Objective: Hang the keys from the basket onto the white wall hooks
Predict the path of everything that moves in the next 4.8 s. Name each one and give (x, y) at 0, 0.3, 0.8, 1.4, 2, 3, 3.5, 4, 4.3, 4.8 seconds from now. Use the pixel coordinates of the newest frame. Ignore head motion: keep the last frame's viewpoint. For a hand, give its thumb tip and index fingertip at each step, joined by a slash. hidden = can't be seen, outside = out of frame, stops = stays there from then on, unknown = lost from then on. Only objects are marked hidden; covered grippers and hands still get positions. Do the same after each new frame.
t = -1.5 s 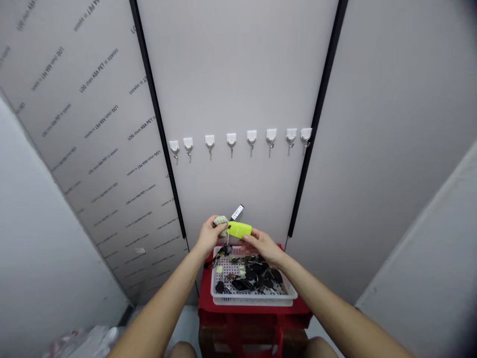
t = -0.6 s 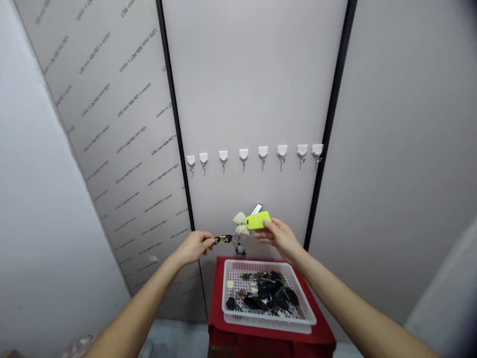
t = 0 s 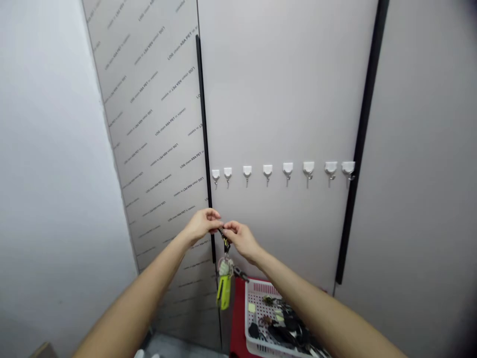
keychain with neon yellow tag, bow and black strap: (225, 272) (227, 241) (223, 231) (216, 230) stops
bunch of metal keys with brass charm: (271, 302) (271, 302) (271, 302) (271, 302) (271, 301) (266, 270) (234, 219) (230, 199) stops
left hand: (224, 224)/(221, 219) (216, 204)/(211, 203) (216, 189)/(213, 189) (217, 192)/(216, 196) (257, 283)/(259, 277) (258, 238)/(256, 239) (224, 217)/(222, 211) (225, 206)/(224, 195) (241, 253)/(243, 243) (269, 318)/(274, 321)
right hand: (222, 230)/(223, 232) (218, 212)/(220, 214) (215, 195)/(218, 197) (218, 199)/(219, 201) (280, 305)/(276, 300) (266, 263)/(265, 259) (237, 200)/(238, 202) (230, 185)/(227, 185) (256, 237)/(251, 235) (310, 323)/(298, 319)

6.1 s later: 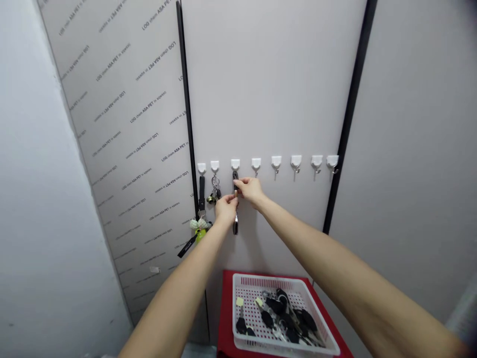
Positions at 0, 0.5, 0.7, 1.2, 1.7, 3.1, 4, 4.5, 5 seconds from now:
dark-headed keys on silver clip: hidden hidden hidden (272, 302) (268, 294) (260, 194) (255, 199) stops
black keys with round red-marked head: hidden hidden hidden hidden hidden hidden (280, 302) (275, 295) (283, 267)
left hand: (236, 200)/(238, 198) (252, 270)/(253, 261) (266, 319)/(273, 307) (265, 289)/(271, 306) (262, 269)/(260, 271) (259, 203)/(260, 195) (273, 320)/(276, 309) (281, 306)/(283, 296) (281, 259)/(281, 263)
right hand: (234, 182)/(234, 187) (270, 278)/(265, 275) (292, 309)/(283, 303) (277, 291)/(278, 298) (276, 286)/(276, 290) (260, 180)/(257, 185) (287, 302)/(284, 298) (282, 294)/(278, 291) (291, 269)/(286, 266)

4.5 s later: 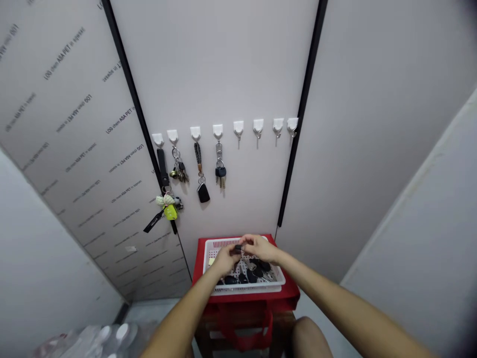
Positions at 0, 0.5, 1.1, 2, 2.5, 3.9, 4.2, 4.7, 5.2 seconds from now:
black keys with round red-marked head: (238, 250) (243, 227) (240, 170) (240, 155) stops
bunch of black-headed keys: hidden hidden hidden (257, 263) (256, 251) (258, 152) stops
ring of black and silver keys: hidden hidden hidden hidden hidden hidden (246, 273) (243, 256) (244, 232)
bunch of black-headed keys: hidden hidden hidden hidden hidden hidden hidden (258, 256) (248, 254)
left hand: (242, 257)/(245, 249) (240, 220)/(240, 224) (239, 167)/(238, 159) (240, 271)/(244, 259) (253, 262)/(251, 246) (240, 229)/(242, 220) (236, 281)/(242, 274) (235, 250)/(237, 250) (242, 224)/(240, 219)
right hand: (242, 248)/(239, 246) (247, 227)/(244, 225) (243, 155)/(242, 159) (264, 268)/(256, 262) (256, 244)/(255, 248) (260, 189)/(255, 184) (255, 279)/(246, 271) (255, 251)/(254, 250) (247, 231)/(243, 225)

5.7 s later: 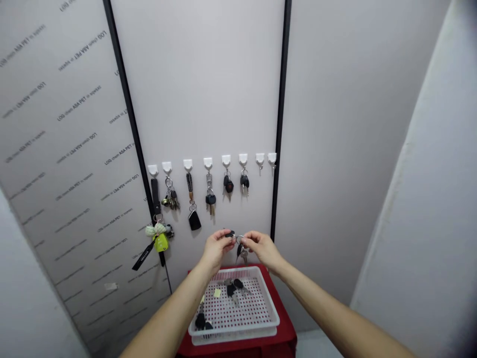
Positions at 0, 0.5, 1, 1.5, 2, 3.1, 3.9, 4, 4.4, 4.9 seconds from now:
ring of black and silver keys: (239, 245) (241, 230) (258, 198) (261, 181) stops
bunch of black-headed keys: (235, 288) (235, 288) (235, 288) (235, 288) (231, 289) (273, 176) stops
left hand: (233, 239)/(230, 232) (243, 220)/(242, 212) (246, 203)/(243, 192) (252, 220)/(252, 209) (221, 306)/(224, 294) (266, 211)/(266, 198) (208, 223)/(194, 204) (200, 216)/(178, 191) (188, 210)/(169, 187) (171, 200)/(156, 195)
right hand: (242, 239)/(242, 243) (244, 220)/(242, 223) (258, 186)/(259, 188) (266, 167)/(262, 168) (239, 285)/(237, 286) (276, 167)/(274, 170) (230, 227)/(228, 201) (215, 227)/(223, 191) (196, 219)/(205, 186) (184, 192)/(187, 195)

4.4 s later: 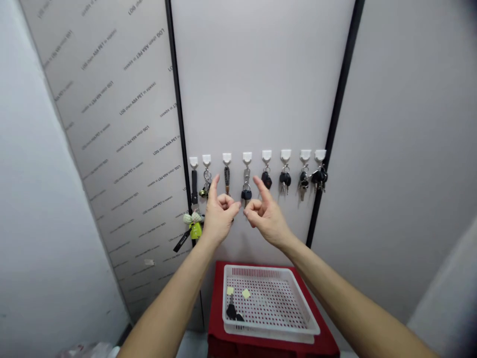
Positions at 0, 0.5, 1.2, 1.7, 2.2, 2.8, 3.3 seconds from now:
keychain with neon yellow tag, bow and black strap: (195, 219) (190, 214) (197, 203) (193, 202) (196, 206) (200, 210) (258, 283)
bunch of metal keys with brass charm: (206, 187) (206, 187) (206, 187) (206, 173) (207, 186) (206, 169) (260, 259)
black key fob on braided strap: (227, 183) (224, 199) (210, 199) (216, 180) (226, 198) (214, 185) (262, 240)
left hand: (237, 203)/(217, 178) (211, 192)/(197, 186) (200, 172)/(197, 173) (204, 163)/(199, 170) unknown
right hand: (246, 212)/(252, 180) (224, 185)/(226, 189) (203, 177)/(203, 180) (208, 160)/(207, 164) (213, 178)/(212, 180) (204, 158)/(204, 164) (259, 240)/(255, 245)

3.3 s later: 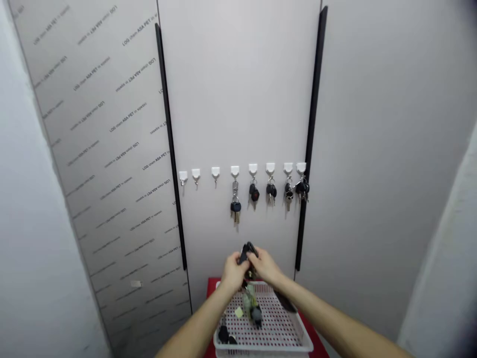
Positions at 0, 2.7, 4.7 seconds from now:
keychain with neon yellow tag, bow and black strap: (250, 299) hidden (269, 323)
right hand: (248, 253)/(245, 258) outside (351, 294)/(342, 286)

